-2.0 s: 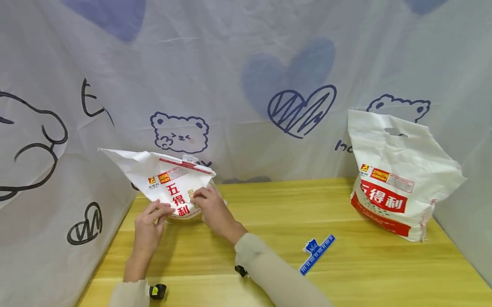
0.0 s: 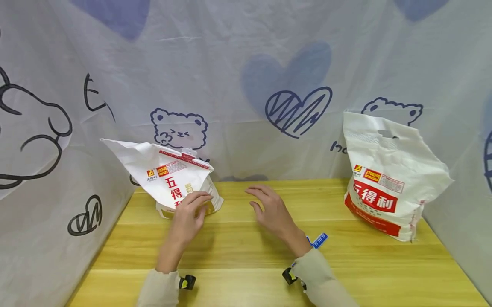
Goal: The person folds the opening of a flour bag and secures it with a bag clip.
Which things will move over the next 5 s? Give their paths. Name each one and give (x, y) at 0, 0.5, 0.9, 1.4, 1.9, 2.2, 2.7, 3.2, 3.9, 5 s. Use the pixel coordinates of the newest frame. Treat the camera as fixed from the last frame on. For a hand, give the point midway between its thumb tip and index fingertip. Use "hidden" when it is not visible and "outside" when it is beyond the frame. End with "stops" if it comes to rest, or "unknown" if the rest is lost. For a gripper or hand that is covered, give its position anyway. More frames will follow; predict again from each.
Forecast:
white flour bag with red label: (390, 177) (390, 177) (390, 177) (390, 177) (390, 177) (390, 177) (387, 176) (386, 176) (385, 178) (348, 176)
left hand: (210, 199) (247, 194) (271, 194) (303, 192) (331, 193) (344, 191) (354, 195) (358, 194) (359, 197) (331, 196)
right hand: (247, 194) (285, 198) (312, 197) (345, 196) (373, 200) (381, 204) (381, 208) (383, 210) (385, 212) (356, 205)

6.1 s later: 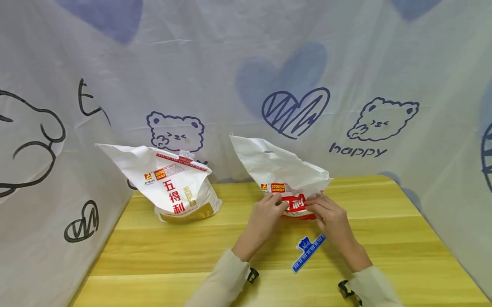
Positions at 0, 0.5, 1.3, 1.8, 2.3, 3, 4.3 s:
white flour bag with red label: (288, 181) (272, 187) (257, 192) (257, 195) (256, 192) (256, 189) (258, 194)
left hand: (281, 202) (266, 208) (249, 218) (245, 221) (246, 220) (253, 186) (257, 170)
right hand: (303, 205) (290, 210) (276, 215) (275, 217) (273, 216) (288, 197) (286, 184)

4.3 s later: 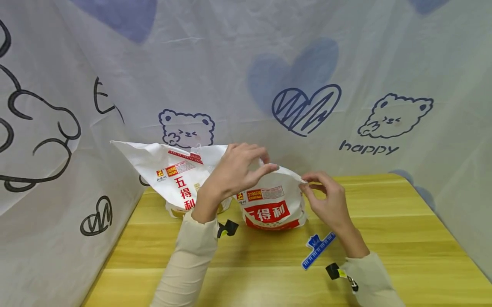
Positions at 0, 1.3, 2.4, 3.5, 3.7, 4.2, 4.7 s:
blue bag clip: (318, 249) (318, 249) (315, 250) (321, 251) (323, 240) (333, 217) (336, 199)
left hand: (268, 167) (257, 162) (257, 165) (254, 165) stops
right hand: (296, 181) (297, 179) (303, 238) (316, 235) (320, 229) (329, 207) (333, 194)

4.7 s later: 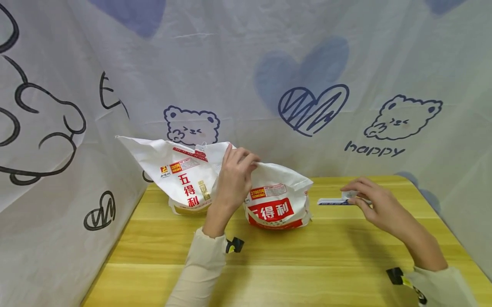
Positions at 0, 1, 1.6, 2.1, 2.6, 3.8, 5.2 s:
blue bag clip: (344, 200) (333, 175) (325, 168) (311, 165) (297, 168) (283, 172) (288, 168)
right hand: (338, 195) (333, 169) (327, 163) (313, 161) (301, 163) (285, 168) (298, 172)

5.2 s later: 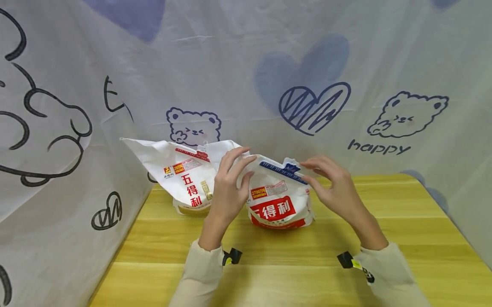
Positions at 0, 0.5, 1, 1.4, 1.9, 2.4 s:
white flour bag with red label: (275, 189) (275, 189) (274, 189) (275, 188) (273, 181) (274, 174)
left hand: (252, 164) (255, 189) (265, 208) (266, 206) (267, 197) (268, 191)
right hand: (299, 172) (300, 196) (288, 214) (286, 211) (287, 201) (289, 193)

